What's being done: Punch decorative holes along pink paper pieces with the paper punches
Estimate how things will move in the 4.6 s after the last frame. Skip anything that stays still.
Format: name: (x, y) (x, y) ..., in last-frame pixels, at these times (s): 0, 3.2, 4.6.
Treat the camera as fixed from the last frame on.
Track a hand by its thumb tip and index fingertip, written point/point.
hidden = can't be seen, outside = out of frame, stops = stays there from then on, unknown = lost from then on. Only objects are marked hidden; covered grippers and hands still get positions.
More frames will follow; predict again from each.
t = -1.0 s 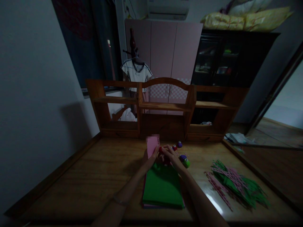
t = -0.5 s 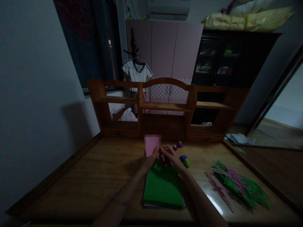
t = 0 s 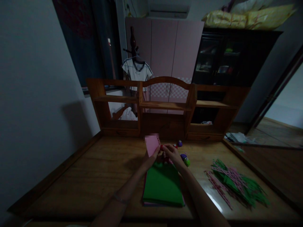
pink paper piece: (152, 144) (155, 144) (147, 141)
red paper punch: (162, 148) (166, 147) (158, 153)
left hand: (160, 148)/(161, 150) (160, 148)/(160, 154) (155, 144)/(155, 143)
right hand: (164, 148)/(163, 148) (168, 146)/(166, 147) (159, 157)/(159, 153)

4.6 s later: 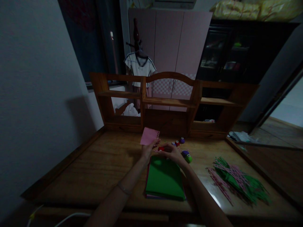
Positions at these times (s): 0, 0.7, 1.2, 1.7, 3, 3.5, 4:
pink paper piece: (150, 137) (149, 136) (155, 138) (157, 140) (144, 151) stops
red paper punch: (161, 149) (164, 148) (169, 144) (173, 139) hidden hidden hidden
left hand: (158, 140)/(158, 139) (153, 137)/(157, 138) (159, 140)/(160, 140) (161, 141)/(163, 142) (163, 145)/(164, 144) stops

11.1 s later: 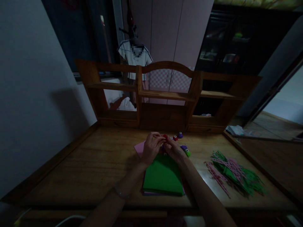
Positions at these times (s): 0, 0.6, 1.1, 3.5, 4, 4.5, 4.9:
red paper punch: (165, 138) (164, 138) (163, 138) hidden (171, 141) (175, 139) (183, 139)

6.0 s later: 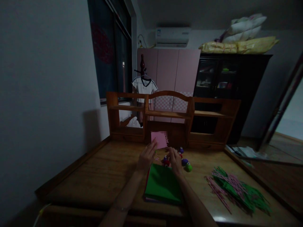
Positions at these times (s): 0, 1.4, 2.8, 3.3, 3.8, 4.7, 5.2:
pink paper piece: (160, 139) (154, 146) (156, 132) (140, 135) (139, 136) (156, 142) (157, 143)
green paper punch: (154, 150) (154, 150) (154, 150) (154, 150) (155, 148) (172, 147) (173, 148)
left hand: (154, 152)/(159, 143) (155, 150)/(153, 156) (154, 139)/(155, 142) (143, 137)/(145, 143) (143, 140)/(147, 142) (161, 146)/(162, 148) (162, 146)/(162, 150)
right hand: (171, 150)/(167, 151) (164, 154)/(163, 154) (127, 187)/(122, 182) (158, 154)/(154, 148) (155, 151)/(153, 148) (175, 147)/(174, 144) (175, 148)/(173, 146)

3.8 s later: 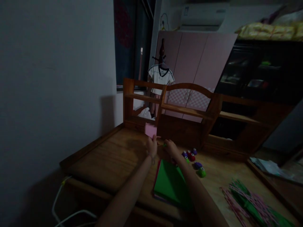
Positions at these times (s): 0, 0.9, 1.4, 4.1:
pink paper piece: (151, 131) (168, 140) (169, 141) (172, 150)
green paper punch: (166, 145) (186, 149) (186, 150) (181, 152)
left hand: (155, 136)/(158, 138) (173, 145)/(173, 147) (175, 146)/(174, 149) (175, 152)/(174, 155)
right hand: (165, 149)/(163, 145) (189, 150)/(188, 145) (189, 151)/(186, 148) (180, 154)/(179, 153)

